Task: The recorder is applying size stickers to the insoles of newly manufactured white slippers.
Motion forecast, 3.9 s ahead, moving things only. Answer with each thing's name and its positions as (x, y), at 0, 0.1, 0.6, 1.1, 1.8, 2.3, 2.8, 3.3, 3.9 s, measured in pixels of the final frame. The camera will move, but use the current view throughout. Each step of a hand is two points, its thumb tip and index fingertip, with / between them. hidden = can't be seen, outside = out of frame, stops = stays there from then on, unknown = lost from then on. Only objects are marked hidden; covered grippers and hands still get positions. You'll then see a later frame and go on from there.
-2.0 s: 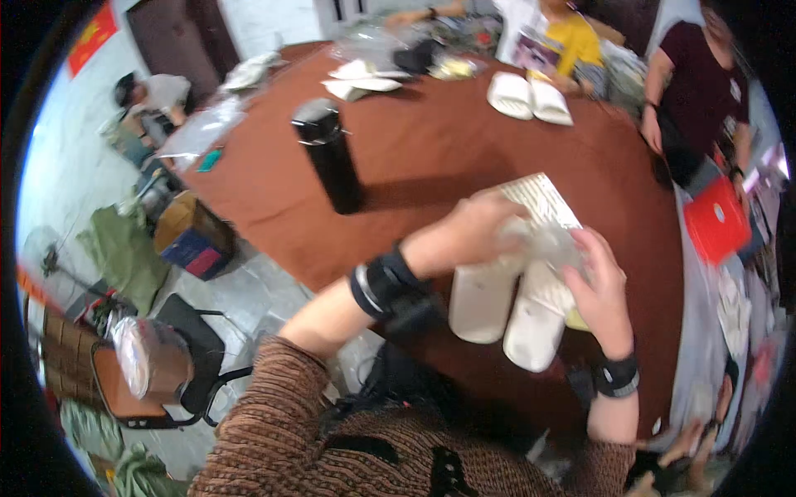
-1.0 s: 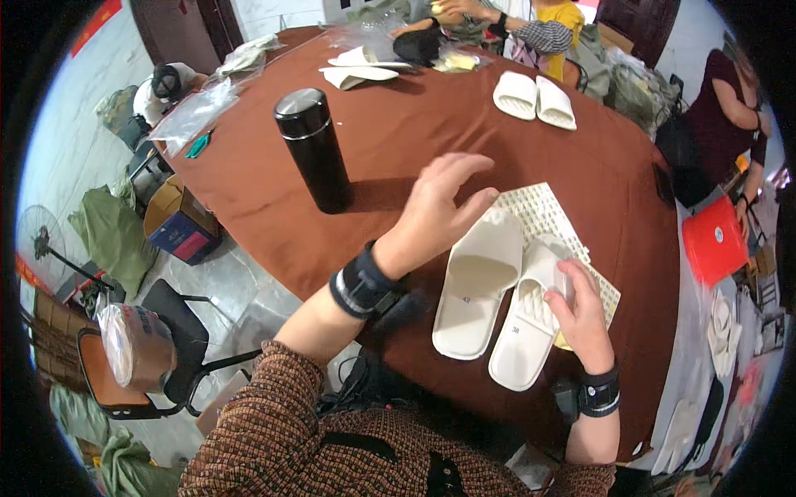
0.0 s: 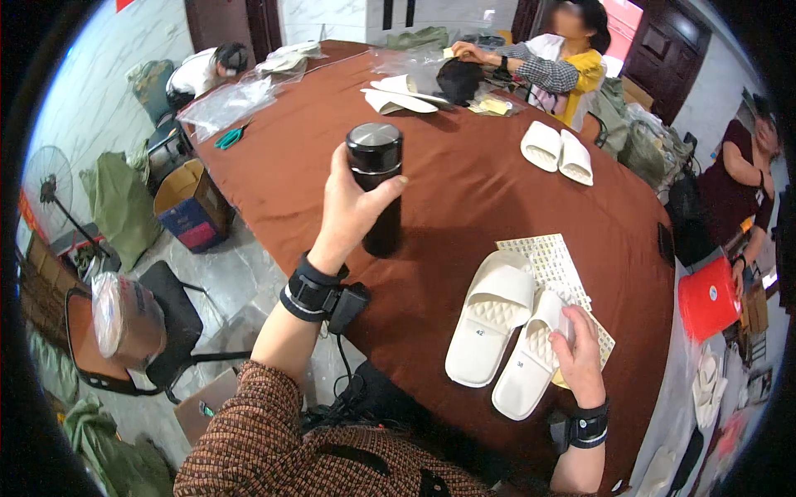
black thermos bottle: (378, 190) (381, 196) (165, 248) (167, 387) (196, 403) (202, 402) (200, 400) hidden hidden
left hand: (401, 179)/(362, 144) (407, 187)/(366, 146) (159, 225)/(149, 217) (149, 369)/(142, 383) (181, 390)/(170, 407) (194, 389)/(184, 407) (195, 388)/(185, 402) (230, 382)/(223, 391) (270, 327)/(276, 339)
right hand: (557, 337)/(568, 311) (558, 337)/(569, 312) (581, 332)/(583, 306) (586, 335)/(589, 306) (584, 335)/(586, 307) (568, 343)/(574, 314) (552, 342)/(566, 314) (547, 339)/(563, 312) (537, 335)/(555, 308)

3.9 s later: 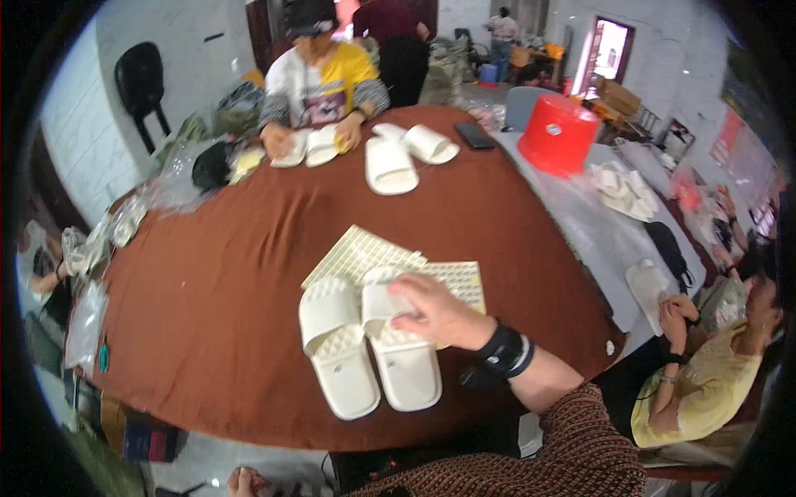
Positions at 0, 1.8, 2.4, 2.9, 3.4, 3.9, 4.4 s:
white slipper, size 38: (399, 338) (404, 322) (404, 325) (400, 331) stops
left hand: (242, 473)/(256, 478) (341, 320)/(336, 286) (357, 339)/(366, 304) (360, 341)/(376, 311) (352, 328)/(368, 305) (350, 326)/(363, 304) (342, 320)/(352, 299)
right hand: (395, 325)/(392, 290) (404, 310)/(406, 272) (399, 314)/(400, 278) (393, 319)/(393, 284) (392, 322)/(392, 285) (391, 322)/(389, 285) (387, 321)/(384, 285)

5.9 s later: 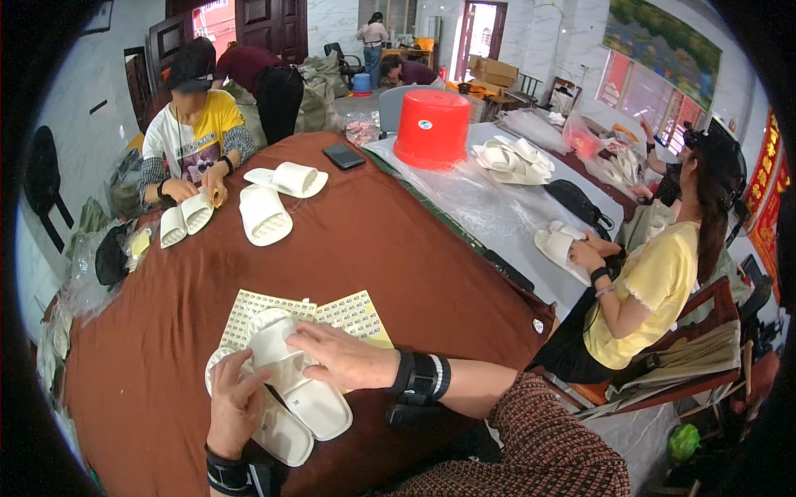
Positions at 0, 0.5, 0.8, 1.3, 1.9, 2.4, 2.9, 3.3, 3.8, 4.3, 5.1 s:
left hand: (255, 389)/(265, 375) (254, 387)/(262, 366) (254, 387)/(261, 364) (256, 389)/(260, 365) (256, 389)/(260, 368) (256, 384)/(258, 362) (248, 384)/(256, 367) (245, 383)/(251, 368) (254, 384)/(261, 367) (259, 383)/(265, 365) (251, 380)/(259, 358)
right hand: (309, 374)/(290, 342) (310, 368)/(291, 335) (311, 366)/(293, 332) (311, 366)/(292, 335) (313, 355)/(292, 330) (313, 354)/(293, 330) (312, 349)/(291, 331) (320, 348)/(295, 331) (335, 261)/(330, 213) (471, 58)/(489, 34) (333, 257)/(324, 229)

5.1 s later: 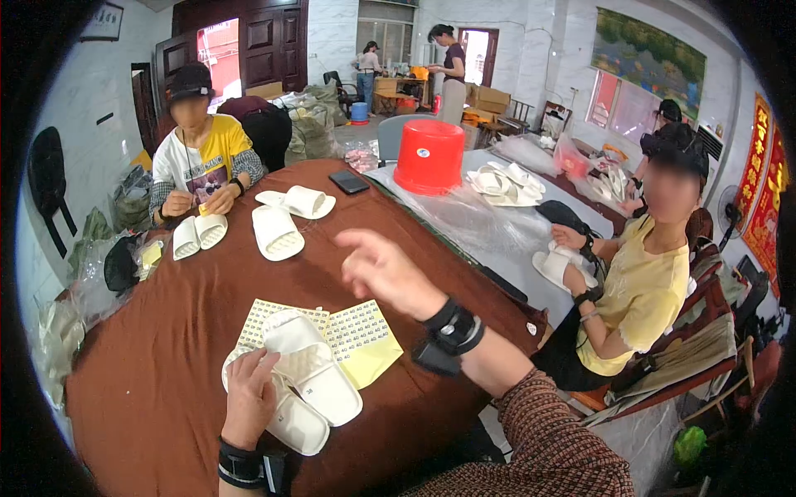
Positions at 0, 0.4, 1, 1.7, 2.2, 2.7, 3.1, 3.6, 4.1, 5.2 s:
white slipper, size 42: (277, 404) (275, 406) (271, 403) (268, 403) (278, 394) (288, 418) (292, 418) (288, 404) (292, 407) (285, 405)
white slipper, size 38: (311, 368) (310, 368) (308, 368) (306, 368) (308, 369) (315, 374) (324, 373) (330, 367) (331, 369) (314, 364)
left hand: (265, 381)/(275, 360) (253, 379)/(250, 352) (247, 368)/(243, 351) (246, 369)/(244, 350) (265, 379)/(269, 350) (272, 389)/(274, 360) (288, 393)/(285, 366) (280, 385)/(273, 365) (278, 383)/(271, 362) (277, 384)/(280, 361)
right hand: (348, 265)/(340, 242) (317, 332)/(309, 314) (315, 339)/(305, 320) (312, 345)/(301, 324) (310, 349)/(299, 327) (315, 348)/(305, 326) (325, 353)/(310, 321) (336, 340)/(313, 314) stops

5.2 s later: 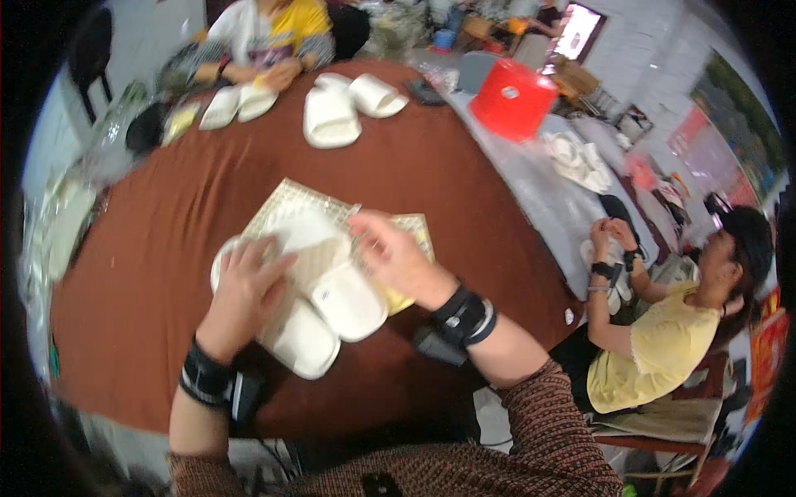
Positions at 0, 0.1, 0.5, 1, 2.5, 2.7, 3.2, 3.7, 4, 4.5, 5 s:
left hand: (277, 284)/(289, 258) (276, 280)/(291, 255) (276, 278)/(293, 255) (280, 276)/(292, 258) (247, 252)/(249, 241) (250, 255)/(251, 243) (248, 257)/(252, 246) (241, 254)/(244, 243) (238, 253)/(240, 242) (241, 250)/(242, 243) (244, 247)/(248, 232)
right hand: (361, 248)/(349, 220) (365, 246)/(353, 225) (364, 256)/(354, 253) (342, 288)/(319, 280) (332, 299)/(322, 295) (311, 310)/(301, 303) (281, 333)/(270, 317) (275, 331)/(267, 319) (279, 331)/(278, 322) (288, 335)/(279, 325) (300, 315)/(286, 304)

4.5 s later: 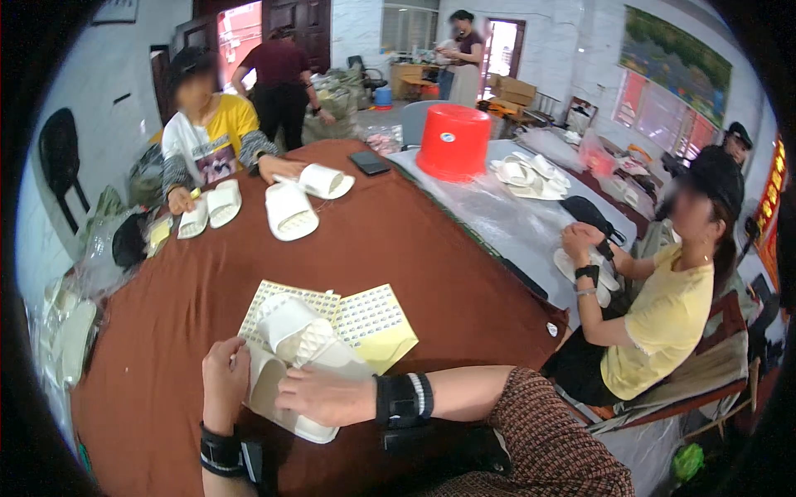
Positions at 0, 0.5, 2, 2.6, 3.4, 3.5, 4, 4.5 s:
right hand: (298, 412)/(288, 405) (304, 393)/(289, 386) (303, 395)/(282, 392) (303, 393)/(282, 388) (303, 385)/(292, 381) (302, 384)/(291, 379) (292, 380)/(287, 377) (324, 324)/(298, 298)

